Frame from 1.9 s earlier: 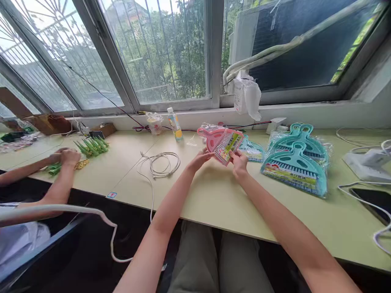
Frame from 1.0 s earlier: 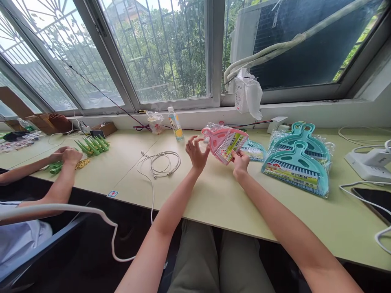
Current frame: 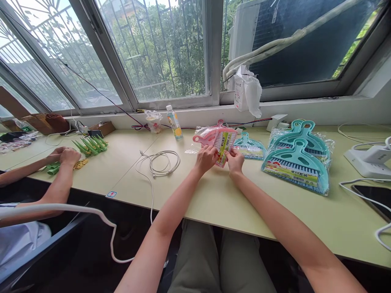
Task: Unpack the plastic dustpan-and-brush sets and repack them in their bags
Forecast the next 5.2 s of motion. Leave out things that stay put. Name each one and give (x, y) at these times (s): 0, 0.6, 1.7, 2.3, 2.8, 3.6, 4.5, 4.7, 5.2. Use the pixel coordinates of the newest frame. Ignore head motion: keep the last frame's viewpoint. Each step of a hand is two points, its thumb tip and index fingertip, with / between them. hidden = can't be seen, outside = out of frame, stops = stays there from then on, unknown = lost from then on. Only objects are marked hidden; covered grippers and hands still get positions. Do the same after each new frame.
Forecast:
pink dustpan-and-brush set in clear bag: (219, 142) (227, 140) (228, 140) (223, 139) (221, 139) (224, 138) (226, 138) (227, 137) (222, 140)
left hand: (216, 155)/(217, 154) (218, 153)/(216, 154) (218, 154)/(222, 150) (219, 152)/(222, 150) (200, 137)/(194, 135) (224, 150)/(223, 146) (225, 148)/(220, 144) (231, 153)/(227, 147) (221, 148)/(217, 144)
right hand: (224, 149)/(225, 148) (230, 147)/(232, 146) (230, 148)/(231, 147) (228, 146)/(229, 146) (228, 145)/(230, 144) (229, 145)/(231, 145) (229, 146)/(232, 146) (230, 146)/(233, 146) (227, 147)/(230, 147)

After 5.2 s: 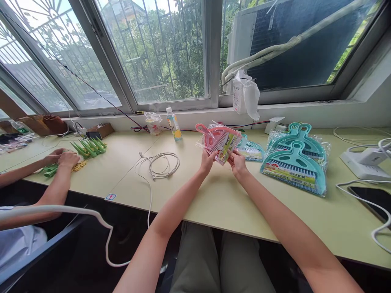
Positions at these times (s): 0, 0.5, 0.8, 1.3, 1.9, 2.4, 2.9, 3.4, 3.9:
left hand: (221, 150)/(216, 146) (218, 150)/(212, 146) (220, 150)/(214, 146) (217, 150)/(212, 146) (219, 151)/(213, 146) (225, 152)/(225, 150) (214, 146)/(212, 142) (221, 149)/(218, 145) (222, 151)/(218, 146)

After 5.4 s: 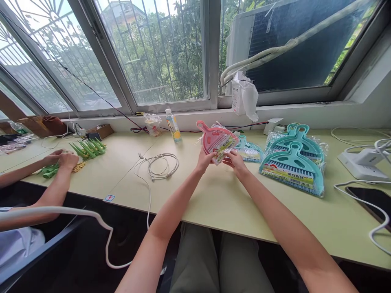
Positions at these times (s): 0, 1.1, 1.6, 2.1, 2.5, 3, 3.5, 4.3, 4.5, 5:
pink dustpan-and-brush set in clear bag: (219, 141) (204, 142) (206, 153) (205, 154) (205, 152) (208, 151) (209, 150) (214, 146) (218, 145) (215, 144)
right hand: (224, 152)/(224, 151) (231, 155)/(232, 145) (217, 159)/(218, 145) unknown

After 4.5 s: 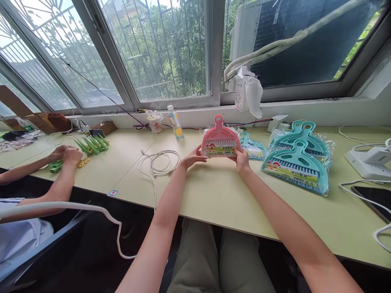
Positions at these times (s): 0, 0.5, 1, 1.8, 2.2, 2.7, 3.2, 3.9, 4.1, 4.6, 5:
pink dustpan-and-brush set in clear bag: (221, 142) (217, 141) (218, 141) (216, 142) (217, 143) (216, 143) (217, 143) (226, 144) (242, 138) (260, 134) (253, 144)
left hand: (207, 157)/(209, 145) (207, 149)/(206, 149) (207, 145)/(206, 147) (212, 149)/(208, 142) (212, 150)/(207, 145) (210, 149)/(206, 146) (208, 147)/(206, 147) (212, 148)/(212, 149) (209, 145)/(211, 146) (211, 150)/(212, 151) (212, 151)/(213, 152)
right hand: (233, 147)/(232, 146) (229, 147)/(229, 150) (229, 148)/(228, 149) (228, 147)/(228, 148) (223, 149)/(227, 148) (229, 147)/(228, 150) (229, 147)/(229, 150) (244, 147)/(241, 149) (260, 142)/(257, 143) (280, 142)/(279, 141) (275, 143)/(273, 145)

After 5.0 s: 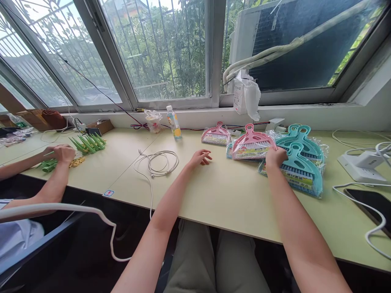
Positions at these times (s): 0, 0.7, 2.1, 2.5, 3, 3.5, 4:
right hand: (273, 145)/(270, 148) (258, 148)/(260, 141) (235, 155)/(232, 154) (235, 156)/(233, 153) (231, 158)/(229, 152) (230, 159)/(228, 152) (246, 156)/(236, 151)

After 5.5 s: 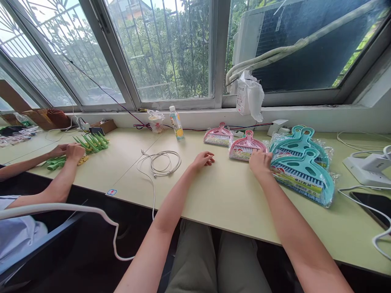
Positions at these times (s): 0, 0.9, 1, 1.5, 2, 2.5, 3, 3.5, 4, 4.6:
right hand: (255, 154)/(255, 154) (249, 155)/(248, 155) (247, 156)/(245, 155) (237, 159)/(233, 155) (236, 159)/(231, 153) (235, 160)/(231, 152) (239, 158)/(235, 153) (240, 158)/(246, 153) (242, 156)/(252, 153) (243, 157)/(254, 153)

